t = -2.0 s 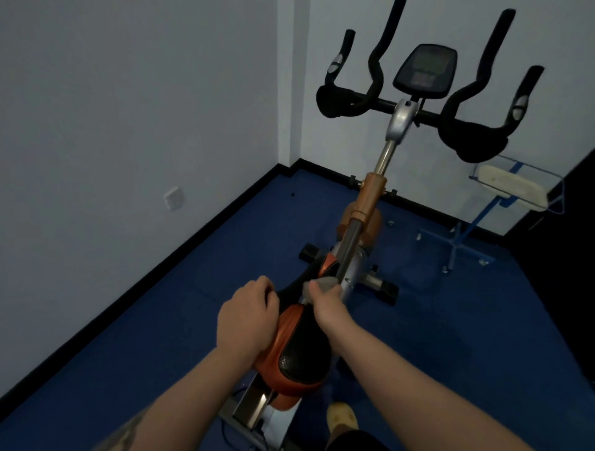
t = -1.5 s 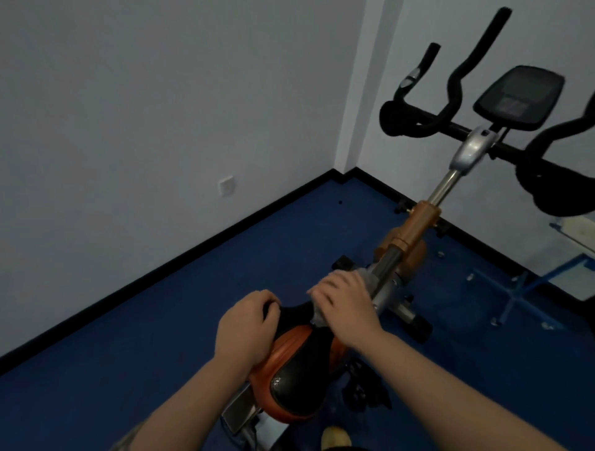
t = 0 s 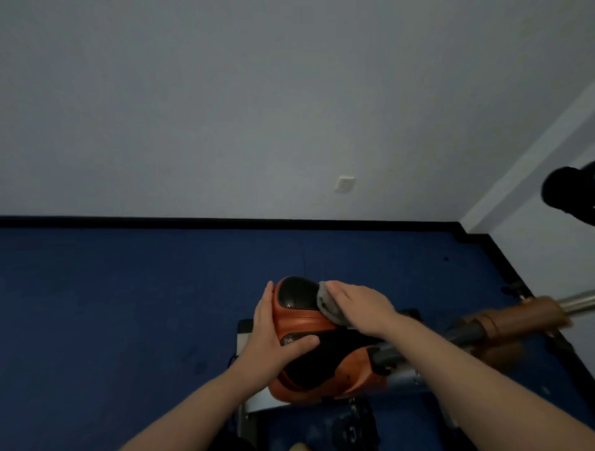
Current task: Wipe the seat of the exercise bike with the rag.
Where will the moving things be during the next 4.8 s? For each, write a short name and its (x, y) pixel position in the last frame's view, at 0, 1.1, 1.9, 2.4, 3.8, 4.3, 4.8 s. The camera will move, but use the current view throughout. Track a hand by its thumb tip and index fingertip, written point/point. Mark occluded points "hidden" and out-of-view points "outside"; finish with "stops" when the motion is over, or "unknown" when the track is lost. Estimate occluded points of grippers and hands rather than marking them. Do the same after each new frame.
gray rag: (330, 303) (278, 294) (290, 288) (301, 291) (393, 309) (356, 334) (337, 331)
left hand: (318, 339)/(271, 282) (316, 360)/(280, 302) (315, 362)/(286, 313) (320, 366)/(279, 273) (324, 284)/(335, 287) (324, 283)/(336, 285) (315, 275)/(332, 281)
right hand: (330, 286)/(326, 288) (269, 305)/(268, 285) (285, 289)/(280, 275) (300, 288)/(290, 270) (377, 304)/(413, 310) (350, 325)/(373, 346) (320, 318)/(372, 345)

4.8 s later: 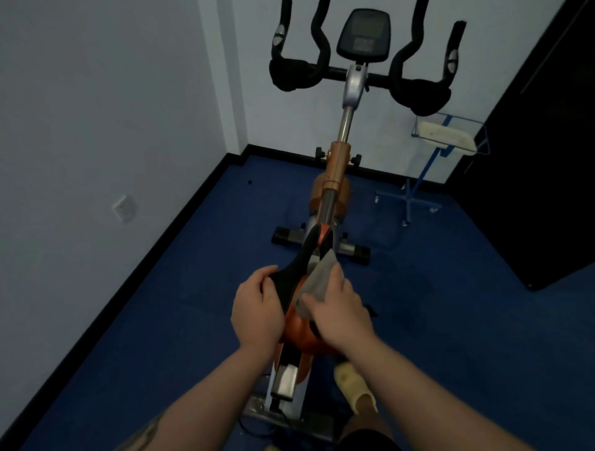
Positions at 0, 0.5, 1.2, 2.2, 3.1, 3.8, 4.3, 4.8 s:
gray rag: (318, 282) (341, 293) (320, 268) (309, 247) (267, 311) (265, 334) (254, 317) (262, 314)
left hand: (263, 277)/(275, 264) (267, 277)/(279, 265) (267, 277)/(280, 265) (249, 286)/(259, 281) (340, 301)/(254, 325) (340, 300)/(304, 305) (344, 299)/(309, 301) (334, 310)/(317, 304)
right hand: (303, 290)/(337, 259) (341, 287)/(339, 281) (309, 269)/(334, 257) (290, 252)/(295, 264) (267, 315)/(238, 318) (277, 358)/(266, 357) (241, 327)/(241, 334) (265, 320)/(245, 324)

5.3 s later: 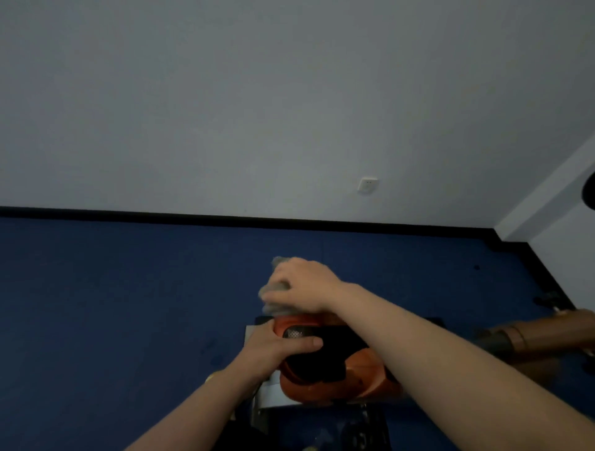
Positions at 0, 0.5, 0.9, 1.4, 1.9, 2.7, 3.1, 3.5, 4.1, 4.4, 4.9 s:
gray rag: (277, 291) (287, 284) (332, 286) (339, 292) (329, 313) (331, 320) (342, 321) (346, 320) (407, 309) (384, 313) (379, 319)
left hand: (321, 346)/(315, 324) (324, 346)/(291, 294) (313, 272)/(314, 265) (313, 270)/(325, 274) (314, 278)/(332, 277) (328, 282)/(348, 279) (339, 287)/(355, 288) (340, 285)/(356, 289) (348, 275)/(341, 289) (340, 268)/(342, 276) (320, 284)/(324, 272)
right hand: (262, 294)/(273, 298) (278, 278)/(276, 275) (325, 275)/(324, 277) (327, 290)/(332, 276) (302, 308)/(333, 299) (311, 311)/(354, 309) (327, 314)/(366, 308) (324, 311)/(360, 302) (391, 304)/(418, 291) (387, 298)/(392, 275) (368, 301)/(365, 294)

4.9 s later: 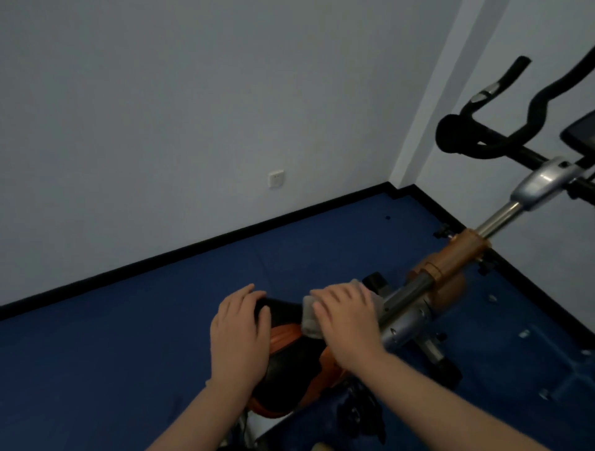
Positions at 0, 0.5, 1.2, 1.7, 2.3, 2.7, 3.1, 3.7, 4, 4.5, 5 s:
gray rag: (330, 312) (317, 313) (345, 297) (337, 323) (304, 338) (286, 356) (278, 372) (294, 349) (309, 351) (317, 326) (334, 301)
left hand: (265, 307)/(264, 292) (260, 306)/(260, 293) (262, 307)/(263, 294) (264, 308)/(272, 298) (265, 314)/(275, 300) (262, 316)/(275, 299) (262, 315)/(276, 299) (262, 316)/(277, 300) (261, 316)/(277, 301) (267, 309)/(279, 298) (275, 300)/(279, 300)
right hand: (314, 302)/(310, 295) (299, 311)/(300, 300) (341, 291)/(353, 275) (325, 306)/(362, 315) (286, 334)/(338, 329) (275, 352)/(324, 347) (265, 366)/(319, 366) (278, 345)/(327, 342) (300, 343)/(322, 345) (305, 322)/(351, 324) (322, 295)/(324, 292)

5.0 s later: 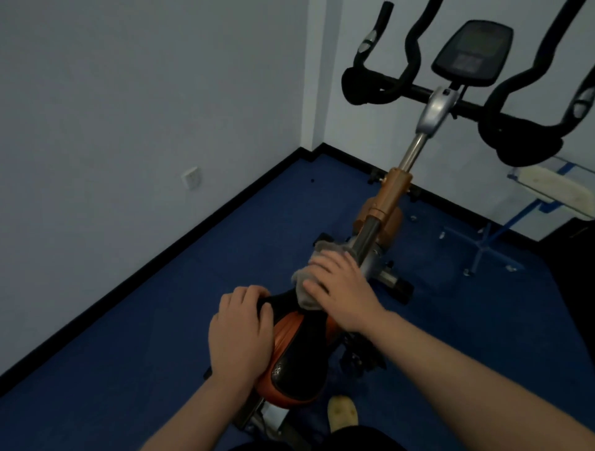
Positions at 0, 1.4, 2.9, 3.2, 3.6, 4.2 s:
gray rag: (318, 276) (286, 306) (231, 355) (230, 344) (240, 349) (270, 307)
left hand: (264, 301)/(268, 299) (258, 334)/(224, 318) (317, 360)/(255, 343) (314, 361)/(278, 344) (310, 361)/(280, 344) (265, 339)/(223, 316)
right hand: (308, 276)/(303, 272) (272, 291)/(263, 292) (214, 370)/(224, 363) (207, 352)/(217, 351) (222, 380)/(228, 372) (258, 296)/(259, 298)

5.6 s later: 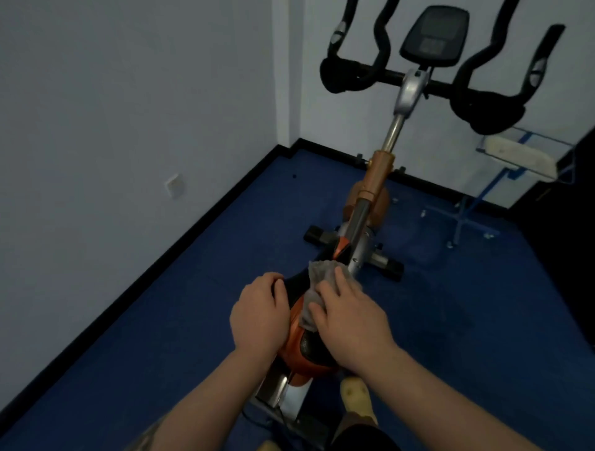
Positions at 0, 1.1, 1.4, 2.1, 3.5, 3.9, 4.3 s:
gray rag: (323, 288) (318, 325) (322, 311) (312, 315) (318, 312) (318, 319) (324, 317)
left hand: (276, 278)/(282, 274) (272, 280)/(280, 274) (273, 281)/(282, 274) (276, 281)/(291, 271) (296, 293)/(303, 264) (292, 295)/(304, 268) (291, 295)/(300, 270)
right hand: (312, 296)/(317, 277) (312, 333)/(314, 295) (311, 312)/(340, 280) (299, 320)/(311, 294) (307, 314)/(326, 283) (304, 325)/(322, 288) (311, 324)/(326, 283)

